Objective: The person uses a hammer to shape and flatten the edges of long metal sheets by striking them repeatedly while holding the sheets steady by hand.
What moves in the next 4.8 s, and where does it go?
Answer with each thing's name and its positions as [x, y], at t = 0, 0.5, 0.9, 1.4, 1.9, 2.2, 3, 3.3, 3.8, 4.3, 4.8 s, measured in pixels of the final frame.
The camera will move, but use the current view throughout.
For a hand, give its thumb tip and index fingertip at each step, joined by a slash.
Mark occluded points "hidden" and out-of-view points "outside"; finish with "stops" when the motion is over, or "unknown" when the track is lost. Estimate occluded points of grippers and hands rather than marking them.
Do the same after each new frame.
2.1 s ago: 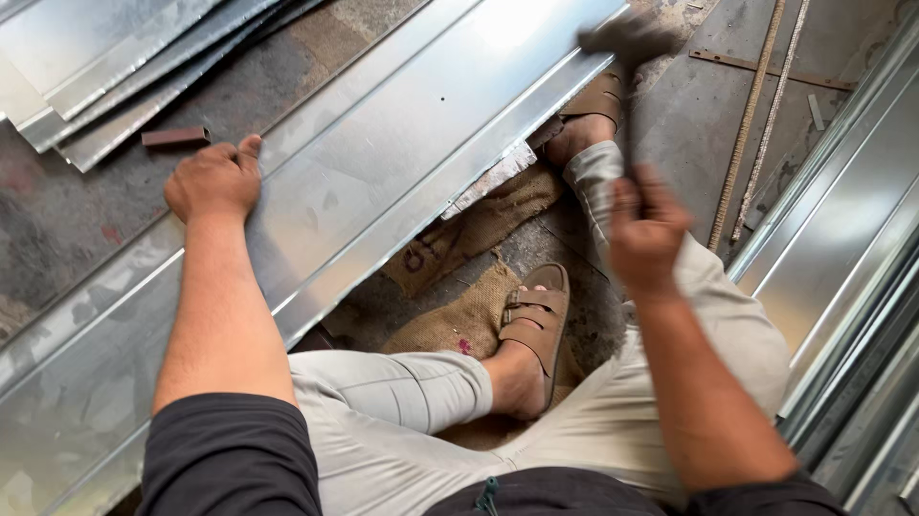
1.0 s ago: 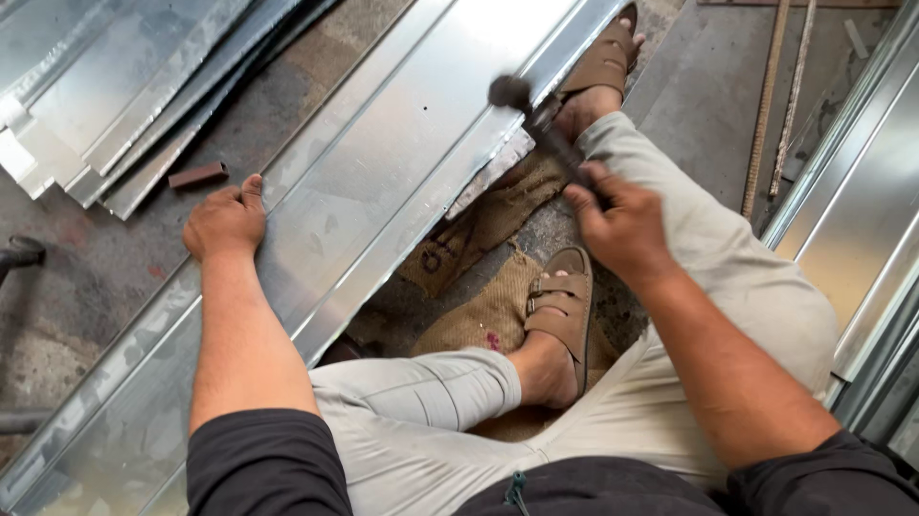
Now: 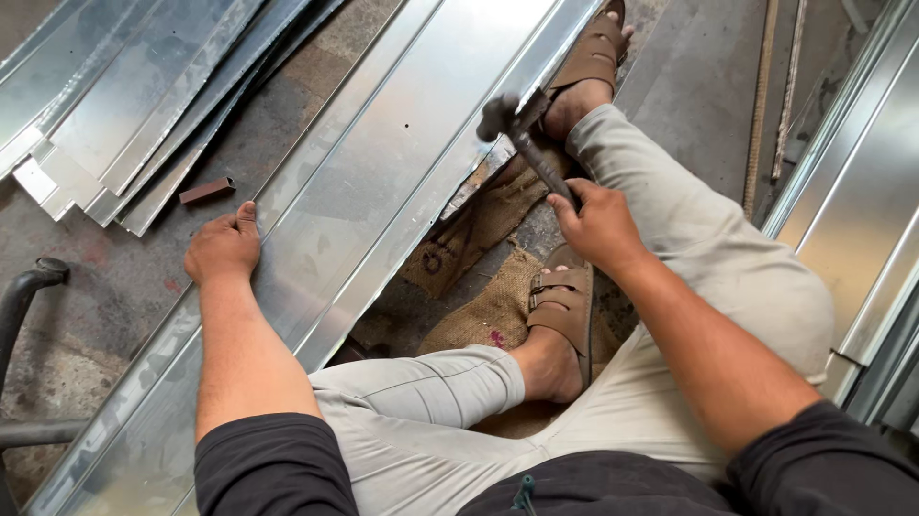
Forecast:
ball-peen hammer: [528, 148] [545, 143] [737, 118] [681, 89] [547, 118] [645, 142] [514, 148] [734, 91] [613, 87] [537, 112] [508, 168]
long galvanized metal sheet: [349, 196] [355, 196] [362, 204] [362, 201] [359, 190] [362, 190] [365, 186] [371, 184] stops
left hand: [250, 202]/[246, 229] [260, 205]/[253, 225] [265, 202]/[259, 226] [264, 202]/[259, 229] [263, 197]/[259, 230] [266, 196]/[262, 229] [270, 190]/[264, 223] [275, 190]/[270, 225] [277, 189]/[271, 224] [279, 190]/[271, 216] [275, 187]/[268, 211]
right hand: [551, 198]/[558, 196] [559, 204]/[568, 196] [623, 208]/[634, 206] [622, 187]/[617, 194] [563, 193]/[574, 192] [572, 197]/[585, 206] [545, 202]/[559, 202] [689, 150]/[668, 135] [575, 141]/[575, 159] [545, 166]/[555, 154] [525, 202]/[536, 200]

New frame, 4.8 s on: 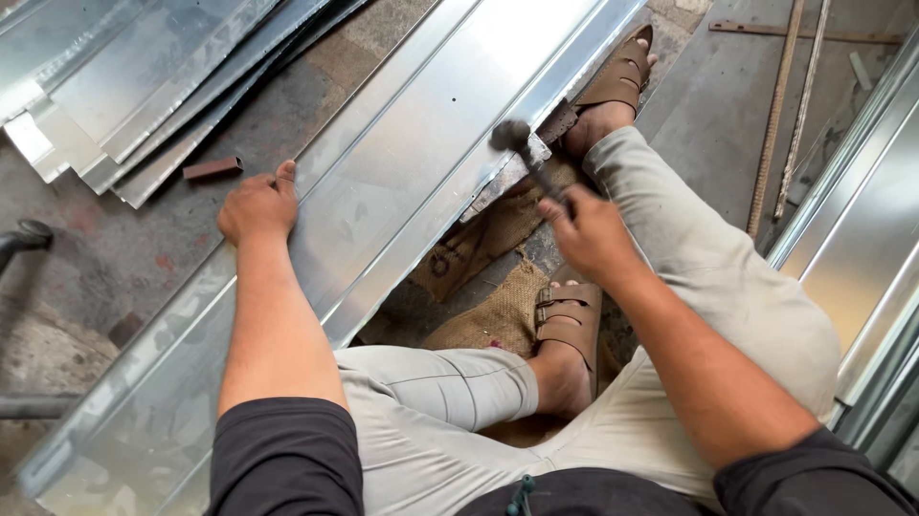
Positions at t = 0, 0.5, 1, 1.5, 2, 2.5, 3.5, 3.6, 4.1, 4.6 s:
ball-peen hammer: [534, 165] [521, 175] [603, 116] [608, 81] [782, 138] [668, 103] [524, 173] [578, 117] [530, 167] [526, 172]
long galvanized metal sheet: [388, 172] [386, 170] [388, 161] [381, 165] [393, 169] [394, 167] [396, 162] [400, 161] [403, 171] [410, 156]
left hand: [291, 163]/[279, 187] [289, 161]/[278, 191] [289, 154]/[273, 177] [287, 158]/[278, 190] [293, 158]/[279, 192] [292, 156]/[280, 188] [293, 154]/[280, 182] [295, 154]/[281, 188] [306, 164]/[289, 186] [313, 147]/[296, 173]
right hand: [548, 199]/[558, 199] [538, 208]/[546, 205] [587, 172]/[591, 174] [606, 131]/[601, 162] [730, 191]/[696, 178] [634, 172]/[625, 181] [545, 199]/[563, 203] [587, 186]/[590, 187] [548, 202]/[560, 207] [541, 202]/[556, 213]

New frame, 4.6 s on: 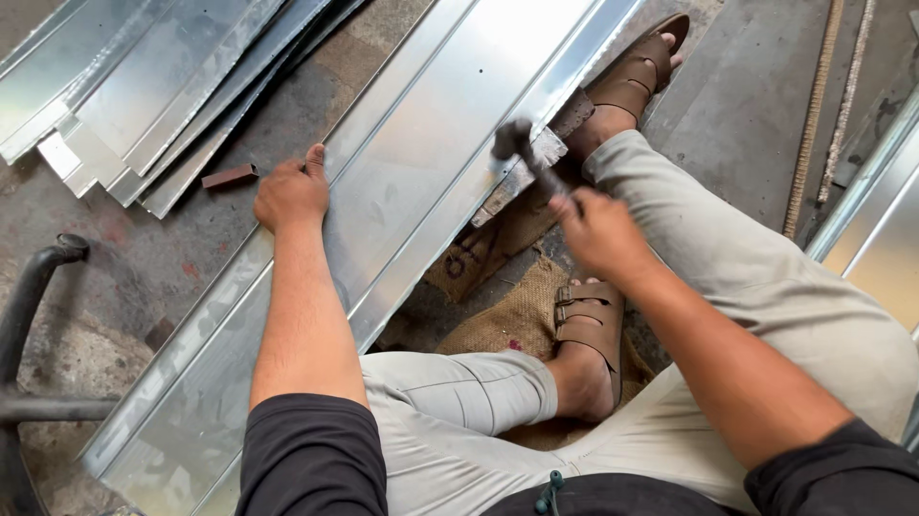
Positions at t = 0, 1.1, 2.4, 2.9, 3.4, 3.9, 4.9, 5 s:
ball-peen hammer: [538, 168] [541, 190] [549, 165] [532, 199] [526, 220] [535, 202] [693, 90] [771, 144]
long galvanized metal sheet: [419, 151] [432, 145] [440, 137] [440, 144] [441, 145] [447, 136] [427, 145] [429, 144]
left hand: [321, 145]/[306, 171] [334, 130]/[312, 156] [341, 134]/[328, 166] [343, 136]/[326, 162] [349, 131]/[332, 159] [313, 191]/[281, 216] [311, 151]/[281, 189] [313, 150]/[284, 189]
right hand: [553, 199]/[570, 210] [563, 216]/[585, 224] [577, 210]/[586, 218] [554, 229]/[574, 242] [551, 247]/[572, 251] [553, 233]/[575, 244] [661, 187]/[645, 201] [705, 217]/[675, 221]

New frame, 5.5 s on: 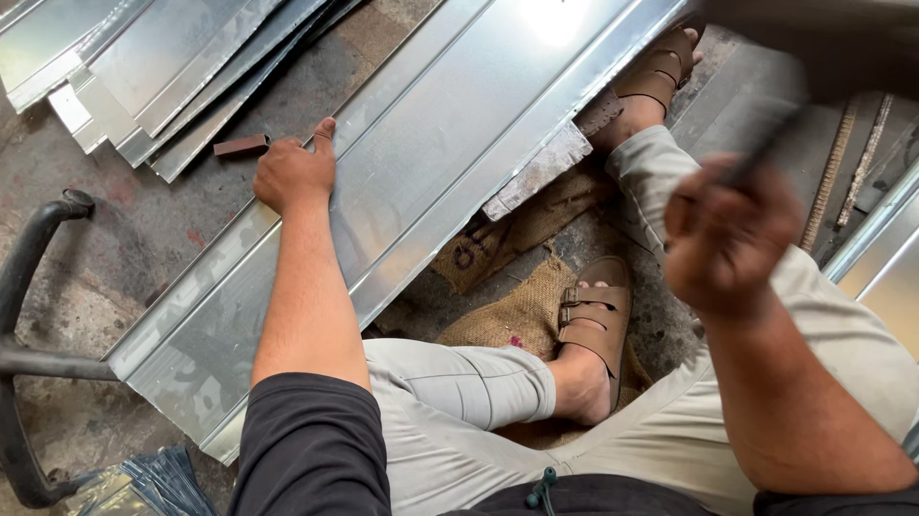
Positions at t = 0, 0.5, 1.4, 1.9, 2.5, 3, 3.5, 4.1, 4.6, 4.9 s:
ball-peen hammer: [797, 115] [661, 88] [546, 183] [606, 182] [549, 193] [606, 183] [769, 218] [650, 190] [766, 156] [613, 120]
long galvanized metal sheet: [452, 123] [458, 123] [457, 124] [457, 121] [462, 119] [463, 115] stops
left hand: [335, 122]/[310, 172] [337, 121]/[315, 168] [344, 117]/[320, 162] [345, 113]/[313, 150] [351, 114]/[329, 159] [350, 112]/[331, 160] [359, 107]/[337, 153] [356, 105]/[338, 154] [356, 104]/[336, 150] [354, 103]/[332, 147]
right hand: [706, 198]/[686, 207] [644, 171]/[636, 170] [571, 221]/[592, 220] [590, 221]/[608, 228] [580, 226]/[598, 230] [586, 226]/[597, 222] [644, 238]/[645, 226] [616, 246]/[612, 248] [667, 207]/[664, 220] [623, 202]/[634, 201]

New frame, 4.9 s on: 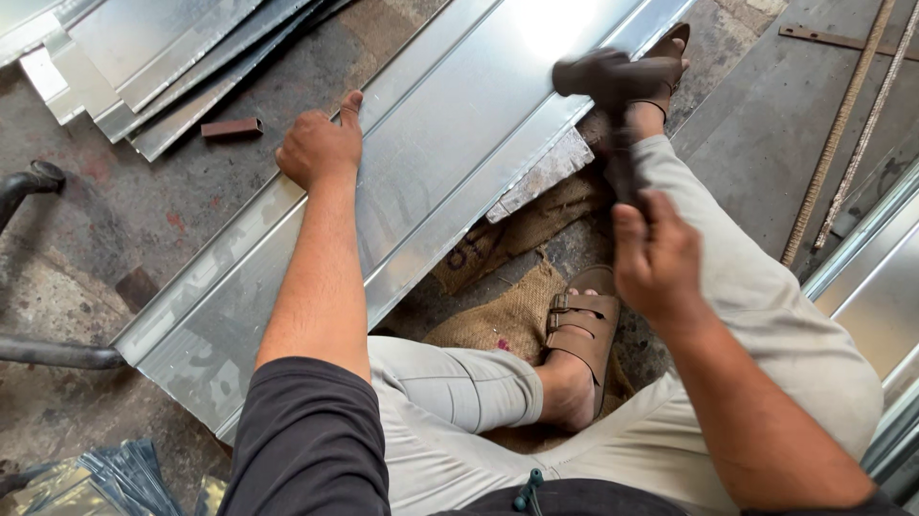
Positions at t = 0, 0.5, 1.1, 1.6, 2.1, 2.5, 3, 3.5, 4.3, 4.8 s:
ball-peen hammer: [617, 132] [560, 181] [762, 103] [611, 133] [561, 171] [701, 184] [863, 214] [848, 185] [569, 181] [739, 203]
long galvanized metal sheet: [468, 112] [482, 101] [488, 92] [482, 99] [469, 113] [452, 131] stops
left hand: [359, 93]/[331, 135] [357, 125]/[321, 133] [305, 136]/[277, 165] [304, 132]/[278, 166] [306, 123]/[277, 164] [310, 123]/[287, 165] [310, 121]/[285, 170] [310, 121]/[287, 164] stops
right hand: [622, 210]/[631, 210] [578, 231]/[600, 230] [698, 202]/[688, 207] [613, 194]/[624, 191] [575, 221]/[589, 228] [620, 221]/[617, 227] [723, 244]/[705, 231] [721, 242]/[707, 218] [572, 229]/[575, 224] [615, 225]/[609, 223]

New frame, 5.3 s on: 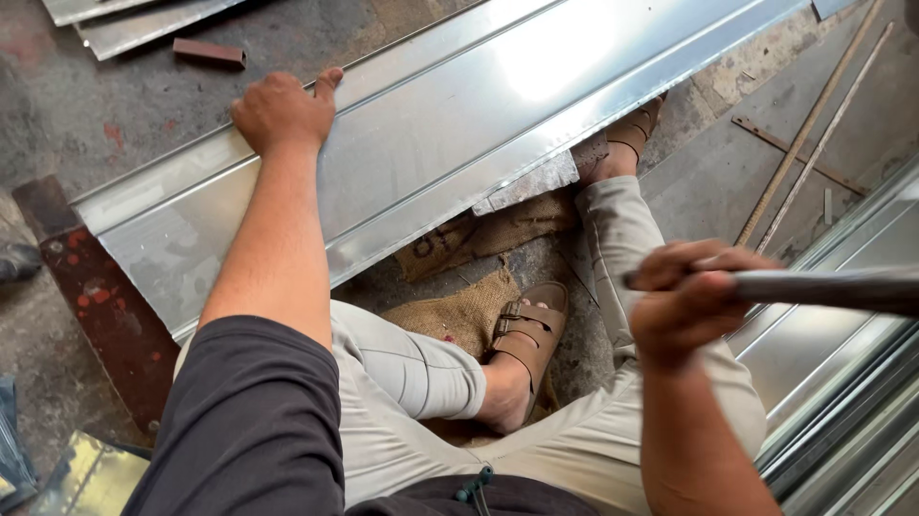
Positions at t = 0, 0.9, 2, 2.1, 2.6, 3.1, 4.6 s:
ball-peen hammer: [833, 288] [560, 184] [560, 194] [601, 180] [611, 164] [578, 180] [496, 282]
long galvanized metal sheet: [467, 126] [469, 123] [468, 117] [462, 116] [452, 119] [446, 121] [435, 156]
left hand: [340, 71]/[296, 106] [344, 64]/[298, 101] [349, 66]/[303, 105] [341, 66]/[293, 101] [326, 71]/[281, 113] [318, 73]/[272, 104] [335, 86]/[249, 126]
right hand: [705, 281]/[695, 266] [566, 243]/[580, 236] [563, 252]/[572, 257] [593, 244]/[598, 253] [598, 231]/[605, 235] [578, 235]/[589, 235] [497, 309]/[504, 298]

